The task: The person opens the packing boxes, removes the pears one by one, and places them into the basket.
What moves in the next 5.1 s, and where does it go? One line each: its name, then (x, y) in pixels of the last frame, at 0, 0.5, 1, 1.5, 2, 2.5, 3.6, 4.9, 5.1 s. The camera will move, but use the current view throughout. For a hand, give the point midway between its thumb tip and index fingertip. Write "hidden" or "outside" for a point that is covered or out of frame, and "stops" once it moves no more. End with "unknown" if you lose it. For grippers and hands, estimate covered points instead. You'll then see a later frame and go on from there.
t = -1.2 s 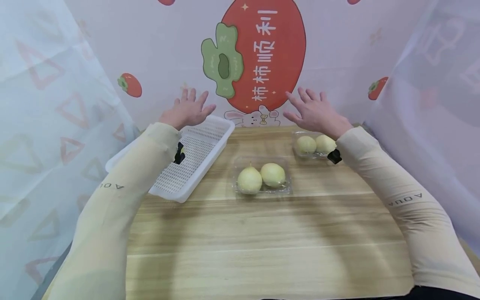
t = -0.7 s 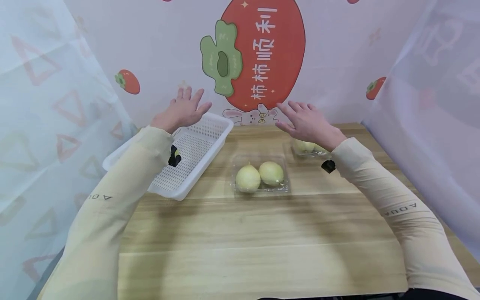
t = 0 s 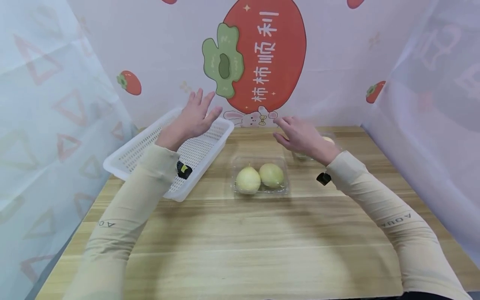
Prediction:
left hand: (213, 99) (223, 111) (236, 125) (240, 137) (246, 151) (246, 164) (242, 176) (239, 174) (238, 173)
right hand: (270, 128) (267, 140) (266, 150) (271, 173) (268, 182) (268, 188) (269, 194) (267, 190) (266, 190)

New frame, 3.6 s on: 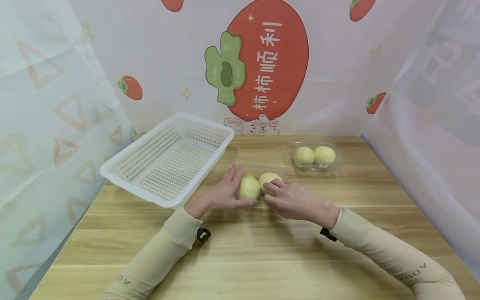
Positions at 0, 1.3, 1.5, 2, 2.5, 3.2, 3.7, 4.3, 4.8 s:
left hand: (242, 184) (239, 182) (238, 181) (238, 180) (237, 180) (235, 178) (232, 176) stops
right hand: (269, 203) (267, 199) (266, 199) (262, 198) (263, 195) (262, 196) (262, 195) (262, 191) (270, 176)

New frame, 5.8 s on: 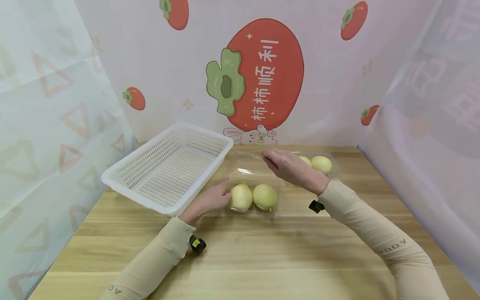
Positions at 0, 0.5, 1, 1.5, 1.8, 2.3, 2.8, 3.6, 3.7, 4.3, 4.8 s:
left hand: (225, 185) (224, 183) (224, 184) (227, 186) (227, 187) (227, 187) (227, 188) (227, 182) (228, 182) (233, 175) (229, 168)
right hand: (261, 160) (264, 150) (265, 143) (264, 140) (263, 143) (260, 149) (260, 159) (260, 160) (259, 159) (254, 163) (243, 170)

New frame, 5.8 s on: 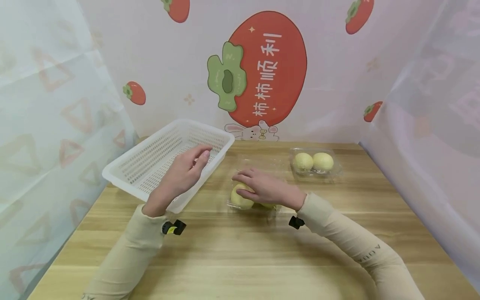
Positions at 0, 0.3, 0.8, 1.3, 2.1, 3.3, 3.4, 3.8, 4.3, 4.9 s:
left hand: (207, 152) (206, 152) (190, 151) (170, 146) (145, 138) (136, 147) stops

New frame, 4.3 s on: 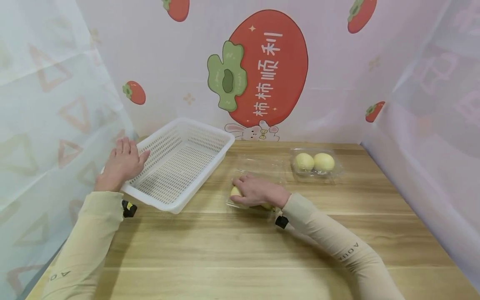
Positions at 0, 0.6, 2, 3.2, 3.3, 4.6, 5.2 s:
yellow pear: (241, 195) (241, 195) (242, 187) (229, 153) (226, 151) (198, 138) (187, 135)
right hand: (228, 190) (230, 193) (229, 182) (219, 153) (216, 148) (187, 131) (172, 128)

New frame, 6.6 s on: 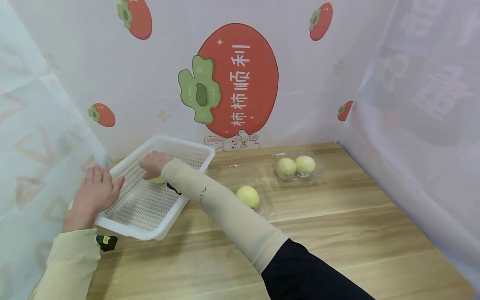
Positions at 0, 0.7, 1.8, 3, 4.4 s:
right hand: (140, 175) (135, 168) (156, 167) (201, 179) (229, 199)

